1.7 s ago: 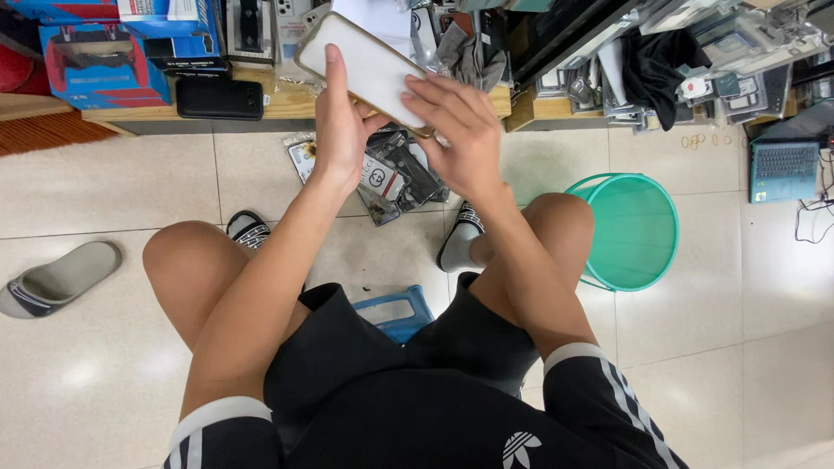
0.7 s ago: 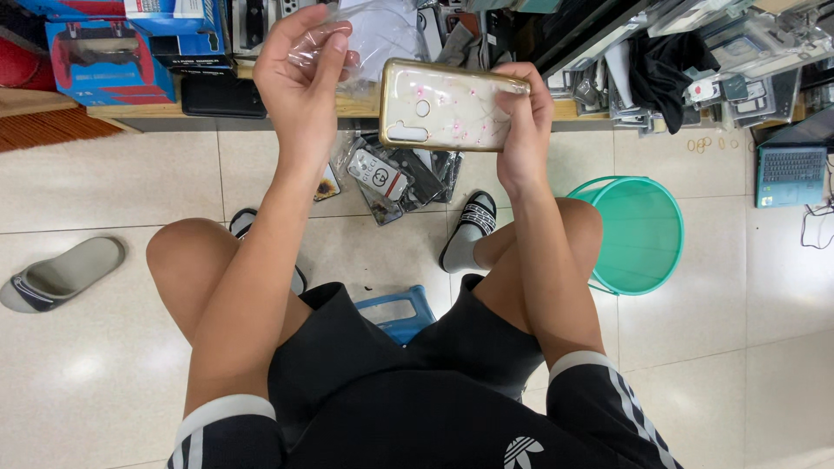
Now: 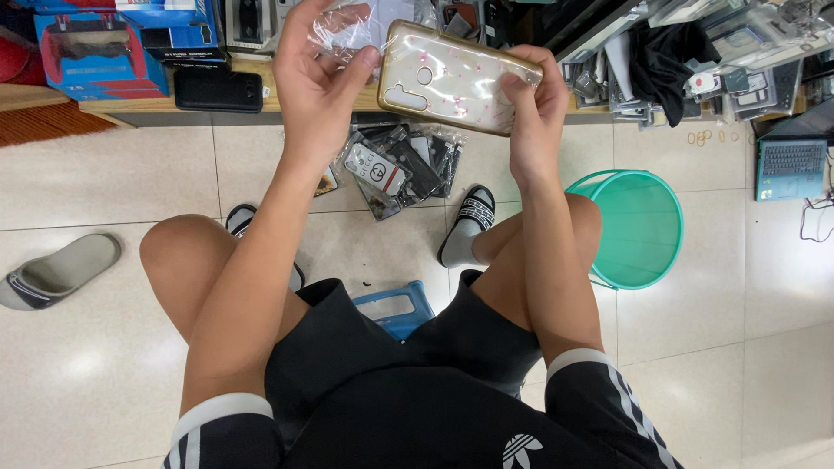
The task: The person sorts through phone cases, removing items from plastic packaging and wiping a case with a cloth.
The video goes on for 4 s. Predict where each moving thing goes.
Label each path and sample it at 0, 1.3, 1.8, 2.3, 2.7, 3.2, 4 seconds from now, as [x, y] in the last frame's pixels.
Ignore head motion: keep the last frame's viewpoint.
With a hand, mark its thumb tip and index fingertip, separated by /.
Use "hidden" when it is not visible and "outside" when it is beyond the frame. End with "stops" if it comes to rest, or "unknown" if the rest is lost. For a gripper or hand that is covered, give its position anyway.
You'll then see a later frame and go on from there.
gold-rimmed floral phone case: [459, 81] [463, 72] [458, 65] [455, 98] [474, 78] [473, 79] [475, 68]
clear plastic sleeve with small white labels: [358, 33] [356, 42] [352, 40] [371, 48] [378, 63] stops
left hand: [370, 49]/[341, 1] [382, 68]/[347, 3] [372, 57]/outside [373, 57]/outside [393, 87]/[390, 26] [389, 82]/[381, 16] [405, 92]/[392, 26]
right hand: [507, 77]/[507, 59] [513, 73]/[511, 54] [508, 68]/[517, 46] [505, 83]/[501, 66] [523, 66]/[518, 46] stops

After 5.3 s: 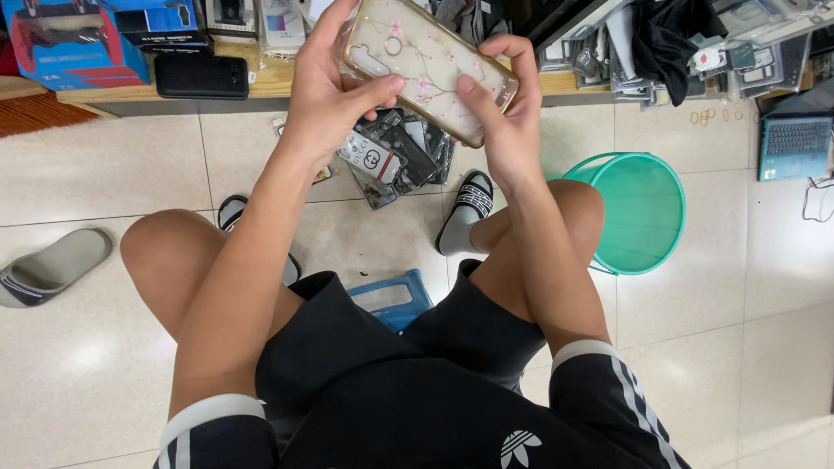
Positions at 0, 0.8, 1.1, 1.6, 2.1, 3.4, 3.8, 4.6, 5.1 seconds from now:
gold-rimmed floral phone case: [427, 68] [416, 100] [435, 72] [474, 50] [484, 58] [529, 56] [512, 65] [489, 67] [508, 58]
clear plastic sleeve with small white labels: [358, 52] [284, 71] [361, 78] [383, 135] [391, 155] [393, 176] [389, 164] [389, 174] [386, 171]
left hand: [402, 79]/outside [397, 121]/[376, 41] [387, 133]/[391, 52] [385, 82]/[386, 104] [393, 106]/[372, 141] [403, 87]/[404, 99] [406, 81]/[414, 89] [409, 80]/[416, 97] [404, 71]/[410, 93]
right hand: [458, 81]/[483, 58] [475, 114]/[436, 75] [455, 87]/[461, 70] [506, 56]/[504, 35] [507, 57]/[514, 38] [563, 58]/[573, 48] [543, 58]/[555, 40] [497, 60]/[517, 50] [523, 51]/[550, 39]

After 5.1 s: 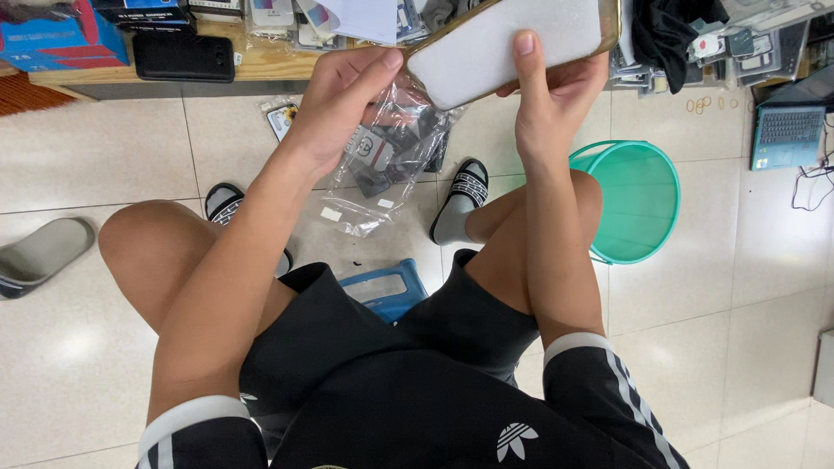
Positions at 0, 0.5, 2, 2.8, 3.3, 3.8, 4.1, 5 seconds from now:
gold-rimmed floral phone case: [511, 44] [509, 66] [486, 71] [441, 96] [406, 145] [397, 147] [374, 154] [383, 144]
clear plastic sleeve with small white labels: [383, 163] [379, 170] [376, 180] [398, 169] [402, 153] [390, 153] [369, 156] [379, 148]
left hand: [402, 57]/[408, 80] [411, 80]/[416, 88] [423, 96]/[446, 96] [402, 66]/[438, 89] [384, 51]/[433, 47] [430, 108]/[422, 30] [420, 116]/[417, 28] [419, 108]/[420, 35]
right hand: [527, 37]/[555, 25] [527, 60]/[576, 26] [502, 51]/[521, 32] [488, 54]/[502, 29] [446, 97]/[443, 52] [450, 85]/[454, 62] [437, 108]/[444, 108] [423, 98]/[427, 94]

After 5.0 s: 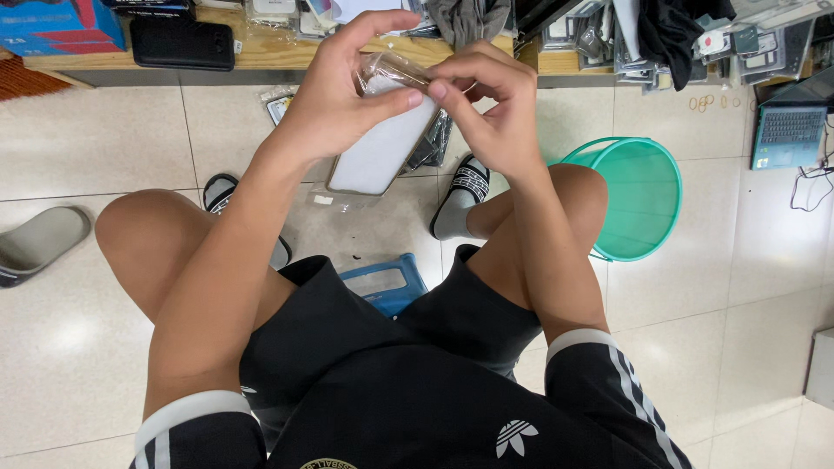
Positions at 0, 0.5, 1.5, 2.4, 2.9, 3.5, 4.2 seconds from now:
gold-rimmed floral phone case: [383, 133] [401, 124] [430, 115] [417, 123] [390, 57] [322, 94] [322, 94]
clear plastic sleeve with small white labels: [379, 137] [397, 128] [428, 118] [414, 127] [388, 58] [316, 94] [316, 94]
packaged white Gucci phone case: hidden hidden [364, 144] [364, 144] [364, 144] [355, 137] [349, 132]
left hand: [421, 95]/[423, 18] [419, 74]/[435, 48] [404, 63]/[422, 73] [395, 66]/[402, 57] [377, 67]/[373, 50] [427, 140]/[419, 142] [444, 154]/[434, 172]
right hand: [425, 84]/[430, 81] [469, 57]/[465, 46] [465, 60]/[503, 58] [452, 66]/[444, 59] [426, 52]/[421, 32] [390, 117]/[381, 75] [357, 148]/[356, 147]

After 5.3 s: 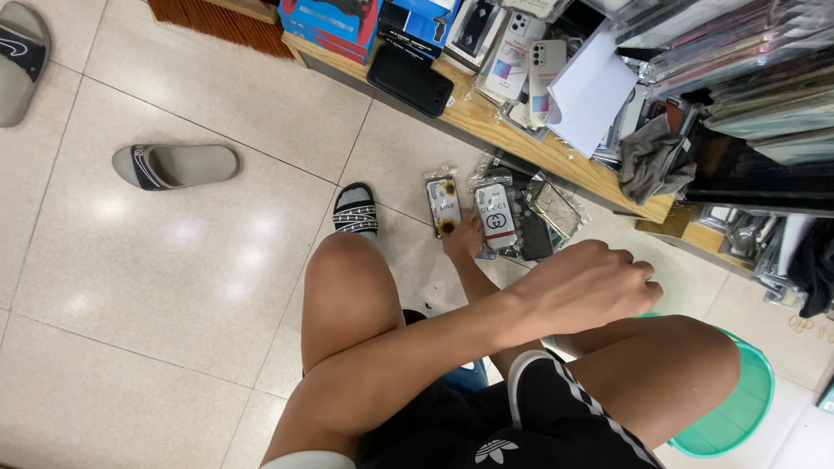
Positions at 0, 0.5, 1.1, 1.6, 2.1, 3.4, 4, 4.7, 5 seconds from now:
black-edged sunflower phone case: [444, 206] [467, 226] [826, 333] [825, 332] [774, 284] [764, 284] [784, 298] [764, 299] [751, 281]
clear plastic sleeve: [443, 201] [464, 224] [805, 319] [805, 323] [759, 280] [753, 278] [763, 293] [695, 254] [704, 276]
white foam insert: hidden hidden [725, 237] [696, 221] [664, 191] [666, 199] [681, 208] [674, 216] [674, 212]
left hand: [626, 281]/[618, 302] [631, 276]/[633, 285] [736, 312]/[733, 277] [682, 249]/[667, 261] [631, 217]/[629, 211] [671, 240]/[610, 267] [684, 252]/[666, 209] [602, 160]/[599, 123] [657, 184]/[673, 146]
right hand: [419, 243]/[439, 227] [472, 228]/[486, 216] [732, 303]/[723, 286] [697, 291]/[703, 297] [696, 284]/[700, 299] [712, 241]/[694, 257] [732, 269]/[699, 256] [723, 269]/[713, 289] [721, 263]/[723, 268]

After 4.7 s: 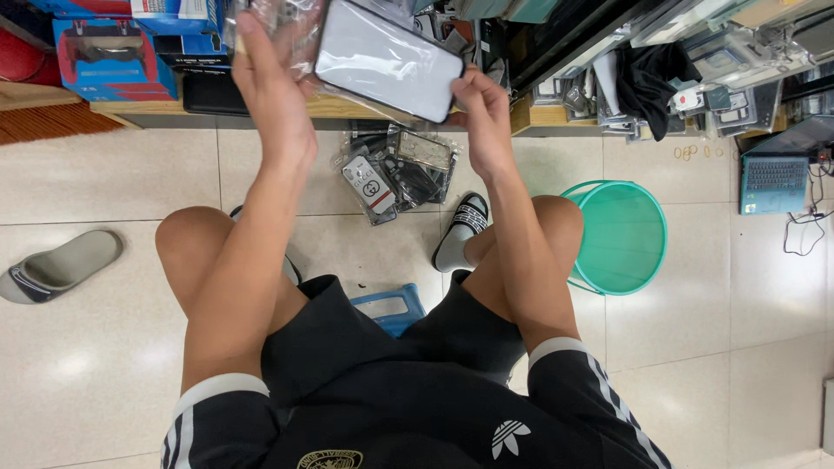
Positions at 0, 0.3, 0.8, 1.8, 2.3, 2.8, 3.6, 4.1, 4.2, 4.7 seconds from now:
black-edged sunflower phone case: [388, 61] [399, 61] [427, 55] [379, 67] [376, 87] [390, 90] [375, 83] [366, 97] [367, 94] [379, 91]
clear plastic sleeve: [332, 55] [296, 52] [278, 42] [378, 130] hidden hidden [355, 119] [370, 123] [373, 133] hidden
white foam insert: [388, 61] [399, 61] [427, 55] [380, 67] [383, 84] [393, 68] [484, 52] [430, 58] [407, 72] [412, 67]
left hand: [246, 23]/[274, 10] [289, 20]/outside [259, 11]/outside [349, 59]/[363, 50] [366, 63]/[370, 87] [364, 63]/[374, 89] [334, 46]/[340, 44] [333, 54]/[381, 32] [333, 57]/[362, 56] [341, 58]/[368, 72]
right hand: [450, 85]/[457, 106] [458, 86]/[462, 89] [470, 94]/[461, 71] [412, 121]/[422, 77] [385, 143]/[389, 97] [424, 109]/[410, 91] [485, 78]/[479, 72] [438, 92]/[456, 84] [407, 118]/[415, 106] [413, 101]/[405, 115]

